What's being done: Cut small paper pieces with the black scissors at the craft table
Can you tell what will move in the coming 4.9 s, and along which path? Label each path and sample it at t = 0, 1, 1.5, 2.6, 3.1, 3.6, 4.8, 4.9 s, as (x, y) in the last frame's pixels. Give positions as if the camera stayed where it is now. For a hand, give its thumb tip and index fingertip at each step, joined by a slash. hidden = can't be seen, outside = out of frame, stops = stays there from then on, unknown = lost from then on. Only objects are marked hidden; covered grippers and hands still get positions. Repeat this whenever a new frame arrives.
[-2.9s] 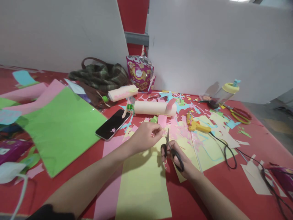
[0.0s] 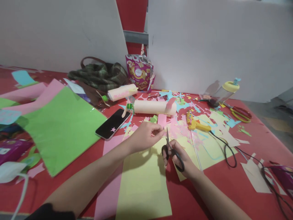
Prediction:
black-handled scissors: (170, 149) (171, 149) (172, 148) (171, 147) (169, 148) (169, 148) (178, 141) (179, 142)
small pale yellow paper piece: (165, 130) (166, 131) (168, 131) (168, 132) (167, 133) (167, 134) (169, 146) (169, 146)
left hand: (164, 132)/(160, 140) (165, 133)/(163, 141) (168, 133)/(163, 143) (169, 134)/(165, 144) (169, 134)/(163, 144) (167, 134)/(163, 144) (167, 146)/(165, 153) (167, 145)/(165, 151)
right hand: (175, 157)/(172, 153) (174, 156)/(172, 152) (177, 155)/(172, 153) (174, 154)/(170, 153) (170, 153)/(169, 153) (168, 153)/(169, 154) (170, 147)/(178, 142) (170, 147)/(179, 142)

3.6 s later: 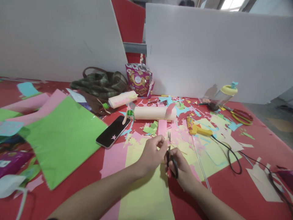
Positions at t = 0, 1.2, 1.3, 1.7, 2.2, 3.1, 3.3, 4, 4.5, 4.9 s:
black-handled scissors: (170, 155) (180, 148) (180, 148) (183, 148) (180, 150) (169, 163) stops
small pale yellow paper piece: (168, 141) (170, 153) (171, 154) (171, 152) (169, 141) (165, 143) (165, 143) stops
left hand: (168, 141)/(165, 152) (168, 153)/(166, 161) (168, 152)/(166, 159) (172, 152)/(167, 159) (169, 145)/(161, 152) (163, 144)/(156, 151) (163, 145)/(157, 152) (163, 145)/(159, 151) (162, 146)/(157, 152) (160, 145)/(157, 152)
right hand: (170, 161)/(171, 161) (171, 155)/(180, 148) (172, 154)/(181, 149) (174, 152)/(183, 148) (171, 157)/(180, 151) (176, 176)/(171, 166) (176, 177)/(171, 168) (175, 175)/(172, 168) (172, 173)/(171, 168) (171, 171)/(171, 167)

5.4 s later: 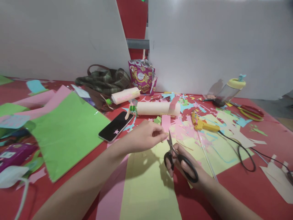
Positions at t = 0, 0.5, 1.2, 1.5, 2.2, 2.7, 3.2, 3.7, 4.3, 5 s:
small pale yellow paper piece: (168, 134) (169, 134) (169, 134) (168, 134) (167, 135) (168, 135) (169, 135) (172, 134) (174, 135) (175, 135)
left hand: (167, 136)/(159, 144) (167, 136)/(160, 144) (168, 135)/(161, 144) (167, 136)/(160, 144) (166, 136)/(158, 144) (166, 137)/(161, 145) (169, 137)/(162, 145) (172, 135)/(166, 145) (177, 135)/(172, 147) (176, 136)/(171, 147)
right hand: (182, 162)/(177, 159) (182, 162)/(177, 159) (182, 162)/(176, 159) (180, 161)/(177, 160) (179, 161)/(176, 159) (178, 161)/(176, 159) (179, 160)/(176, 158) (181, 157)/(177, 156) (180, 155)/(177, 154) (178, 156)/(177, 154)

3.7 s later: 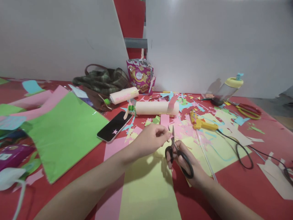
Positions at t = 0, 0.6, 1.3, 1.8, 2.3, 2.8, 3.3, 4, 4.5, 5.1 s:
black-handled scissors: (175, 150) (176, 150) (176, 151) (176, 150) (176, 149) (188, 142) (186, 143) (183, 145) (185, 143) (177, 147)
small pale yellow paper piece: (171, 133) (173, 134) (174, 135) (173, 134) (172, 134) (177, 145) (175, 149) (175, 146) (176, 146) (168, 131)
left hand: (171, 135)/(165, 144) (176, 134)/(171, 146) (175, 135)/(169, 147) (175, 134)/(169, 146) (173, 135)/(166, 145) (176, 148)/(169, 156) (173, 147)/(168, 155) (173, 146)/(168, 154) (174, 148)/(168, 155) (168, 133)/(159, 140)
right hand: (179, 156)/(176, 155) (178, 154)/(176, 153) (177, 155)/(176, 153) (175, 155)/(176, 153) (174, 151)/(178, 152) (178, 147)/(186, 143) (175, 150)/(184, 144) (173, 151)/(182, 143) (175, 148)/(184, 143) (171, 153)/(179, 148)

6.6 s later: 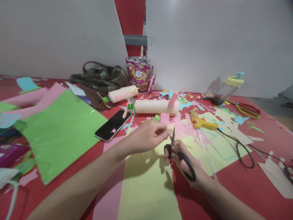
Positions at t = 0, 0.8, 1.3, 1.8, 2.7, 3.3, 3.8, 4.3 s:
left hand: (170, 133)/(165, 141) (171, 133)/(165, 141) (170, 132)/(165, 140) (169, 133)/(165, 140) (171, 132)/(162, 139) (173, 132)/(169, 142) (176, 133)/(172, 143) (176, 133)/(171, 143)
right hand: (183, 162)/(176, 153) (185, 163)/(176, 154) (183, 161)/(176, 154) (182, 160)/(176, 155) (179, 159)/(176, 154) (182, 157)/(177, 153) (181, 154)/(178, 152) (180, 154)/(178, 152)

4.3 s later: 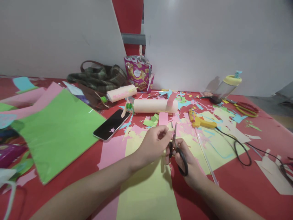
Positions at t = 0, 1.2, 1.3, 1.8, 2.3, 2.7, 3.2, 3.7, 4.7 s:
black-handled scissors: (175, 148) (177, 145) (180, 143) (187, 140) (187, 140) (188, 139) (175, 147) (174, 150) (173, 150)
small pale yellow paper piece: (173, 132) (173, 133) (174, 134) (175, 144) (175, 143) (178, 143) (167, 126) (167, 130) (167, 132)
left hand: (174, 131)/(169, 142) (173, 133)/(169, 142) (174, 135)/(170, 144) (174, 146)/(167, 154) (173, 141)/(170, 149) (177, 144)/(172, 153) (166, 128)/(161, 136) (167, 132)/(162, 141) (167, 135)/(162, 142)
right hand: (178, 153)/(176, 151) (176, 147)/(179, 146) (180, 147)/(181, 144) (177, 146)/(187, 142) (177, 145)/(187, 143) (178, 144)/(188, 140) (175, 155)/(177, 149) (179, 161)/(175, 153) (179, 161)/(175, 154)

